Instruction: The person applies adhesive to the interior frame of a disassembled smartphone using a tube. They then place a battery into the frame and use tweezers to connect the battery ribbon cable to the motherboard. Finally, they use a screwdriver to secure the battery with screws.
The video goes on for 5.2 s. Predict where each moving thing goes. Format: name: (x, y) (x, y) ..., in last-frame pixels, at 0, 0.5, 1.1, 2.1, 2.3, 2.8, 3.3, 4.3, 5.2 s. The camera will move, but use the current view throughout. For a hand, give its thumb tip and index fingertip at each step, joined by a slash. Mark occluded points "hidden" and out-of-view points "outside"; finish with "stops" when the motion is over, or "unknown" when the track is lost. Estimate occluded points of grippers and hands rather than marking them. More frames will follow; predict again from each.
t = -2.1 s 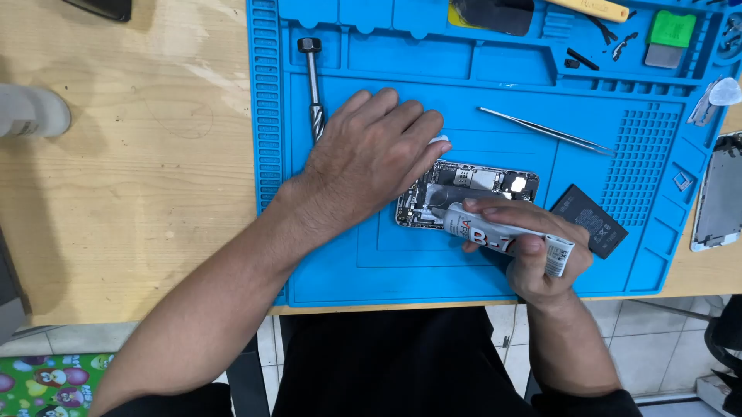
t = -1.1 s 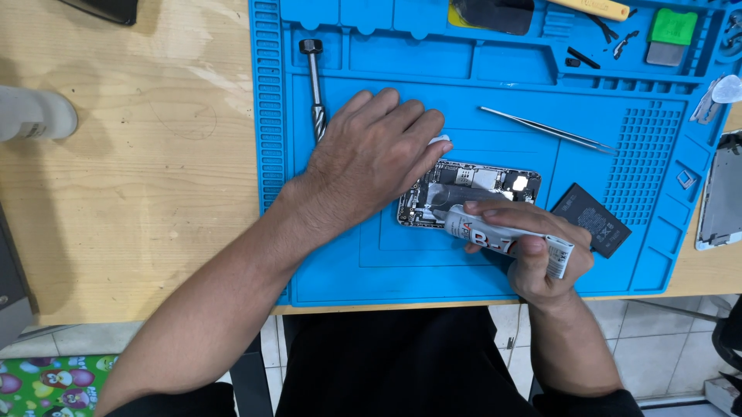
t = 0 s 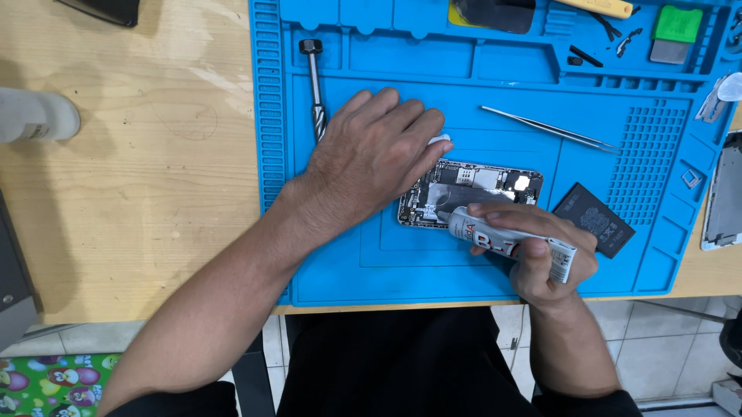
silver B-7000 glue tube: (506, 241) (515, 240) (528, 242) (537, 233) (539, 244) (549, 238) (558, 234) (564, 246) (584, 242)
right hand: (532, 235)/(494, 219) (542, 236)/(502, 217) (561, 241)/(516, 219) (569, 232)/(522, 209) (573, 241)/(524, 226) (584, 233)/(537, 216) (598, 232)/(549, 213) (602, 234)/(550, 229) (629, 234)/(576, 225)

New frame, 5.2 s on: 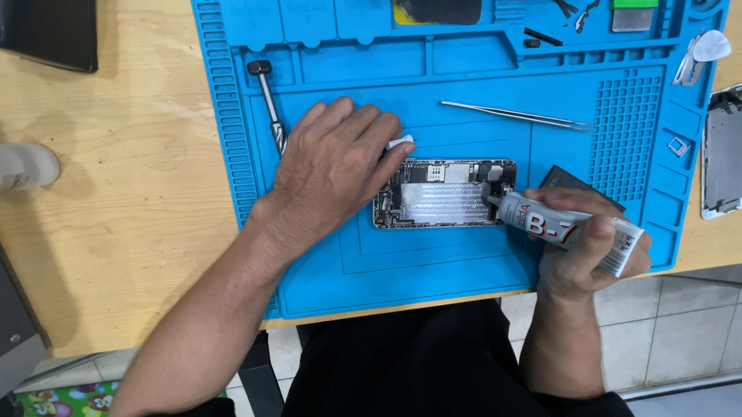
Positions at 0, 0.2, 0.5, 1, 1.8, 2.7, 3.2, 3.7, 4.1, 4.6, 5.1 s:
silver B-7000 glue tube: (562, 227) (560, 237) (561, 227) (557, 236) (532, 233) (520, 236) (496, 229) (484, 236) (486, 240) (493, 228) (511, 222)
right hand: (603, 215)/(554, 210) (598, 222)/(550, 221) (601, 221)/(551, 213) (594, 228)/(547, 220) (567, 223)/(521, 214) (556, 234)/(511, 216) (522, 230)/(483, 210) (508, 240)/(470, 219) (512, 249)/(471, 225) (520, 232)/(481, 207) (540, 223)/(498, 199)

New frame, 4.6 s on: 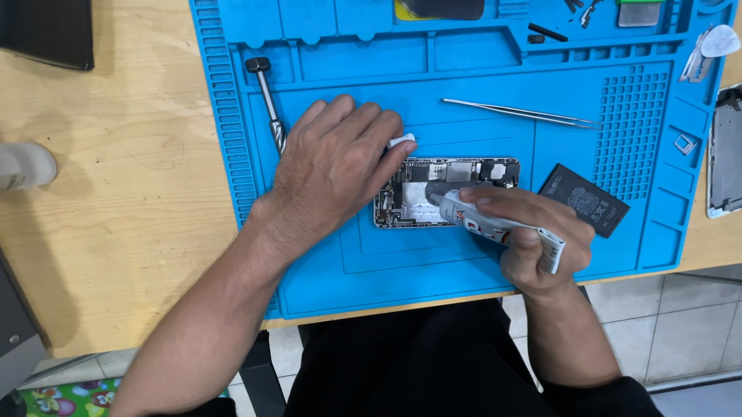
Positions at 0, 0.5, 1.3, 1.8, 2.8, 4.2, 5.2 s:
silver B-7000 glue tube: (496, 228) (515, 223) (543, 224) (559, 224) (556, 246) (508, 241) (529, 234)
right hand: (523, 233)/(484, 207) (544, 224)/(501, 199) (582, 220)/(534, 202) (600, 217)/(553, 200) (597, 242)/(546, 227) (537, 241)/(494, 221) (565, 230)/(519, 212)

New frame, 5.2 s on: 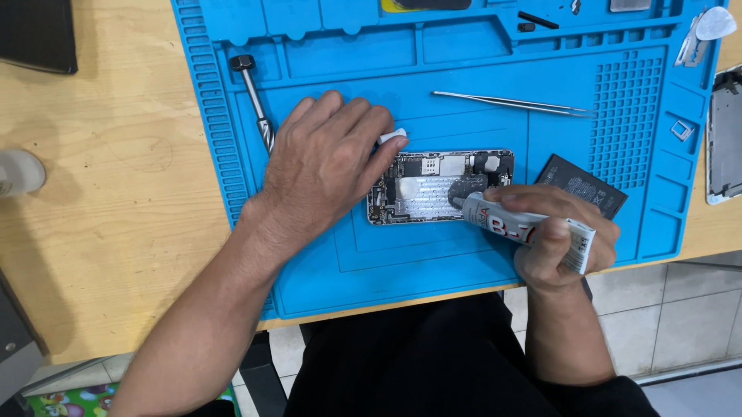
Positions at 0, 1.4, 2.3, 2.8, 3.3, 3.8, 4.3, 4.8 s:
silver B-7000 glue tube: (523, 226) (555, 226) (529, 237) (484, 230) (539, 232) (666, 223) (592, 229) (564, 231)
small white glue cap: (393, 136) (391, 135) (392, 135) (393, 137) (393, 136) (403, 165) (449, 258) (435, 260)
left hand: (403, 135)/(377, 134) (402, 135)/(375, 134) (404, 134)/(375, 135) (403, 135)/(377, 136) (403, 136)/(377, 135) (405, 165)/(404, 149) (454, 262)/(456, 248) (439, 262)/(444, 248)
right hand: (558, 221)/(512, 204) (597, 217)/(545, 207) (565, 234)/(517, 216) (508, 236)/(471, 210) (587, 236)/(525, 208) (637, 235)/(689, 177) (581, 235)/(571, 191) (578, 219)/(535, 201)

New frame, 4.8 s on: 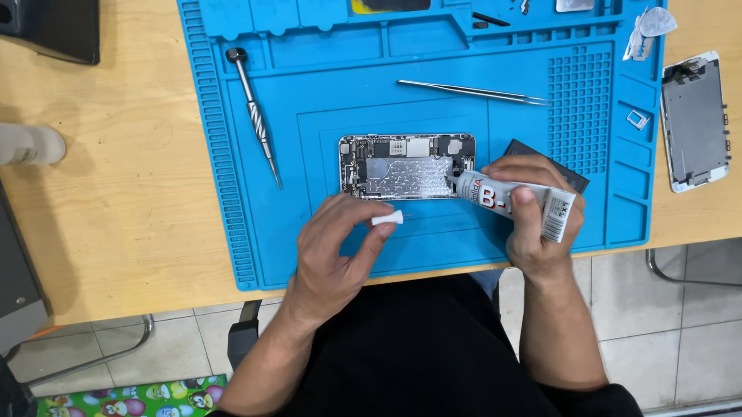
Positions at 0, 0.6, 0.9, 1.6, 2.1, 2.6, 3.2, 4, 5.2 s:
silver B-7000 glue tube: (512, 200) (594, 281) (603, 281) (597, 284) (617, 310) (688, 308) (741, 283) hidden (713, 128)
small white glue cap: (388, 219) (467, 274) (472, 278) (478, 265) (529, 288) (594, 288) hidden hidden hidden
black phone battery: (544, 174) (544, 174) (544, 174) (544, 174) (544, 174) (544, 174) (544, 174) (469, 242) (262, 197)
left hand: (393, 222)/(396, 208) (463, 286)/(471, 265) (473, 291)/(477, 269) (484, 276)/(482, 259) (531, 310)/(533, 283) (596, 322)/(577, 279) (688, 284)/(664, 292) (445, 241)/(453, 238) (253, 207)/(263, 177)
right hand: (521, 186)/(489, 176) (639, 291)/(578, 238) (654, 294)/(584, 239) (601, 294)/(577, 239) (610, 307)/(602, 278) (659, 297)/(628, 278) (720, 253)/(677, 255) unknown

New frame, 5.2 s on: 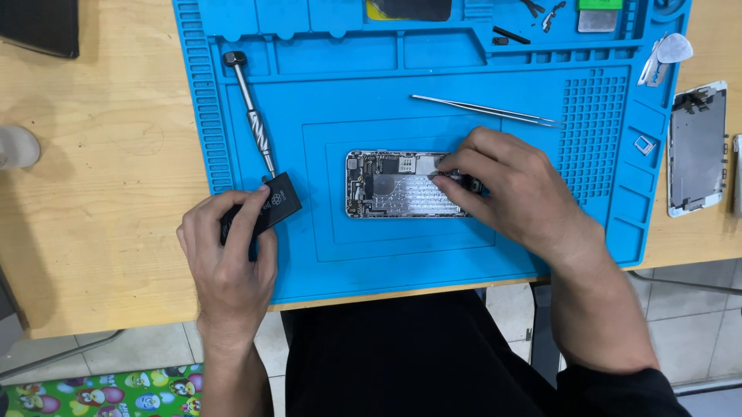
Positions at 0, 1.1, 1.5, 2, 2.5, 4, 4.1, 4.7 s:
black phone battery: (261, 208) (403, 221) (419, 204) (418, 197) stops
left hand: (251, 217)/(264, 189) (394, 239)/(409, 215) (411, 225)/(429, 202) (402, 217)/(427, 199) (408, 210)/(432, 195) (379, 206)/(390, 188) (378, 206)/(390, 188) (394, 234)/(408, 200)
right hand: (437, 182)/(440, 167) (458, 170)/(467, 166) (459, 171)/(466, 167) (471, 170)/(470, 164) (453, 189)/(445, 170) (454, 229)/(448, 206) (453, 229)/(447, 207) (442, 244)/(431, 209)

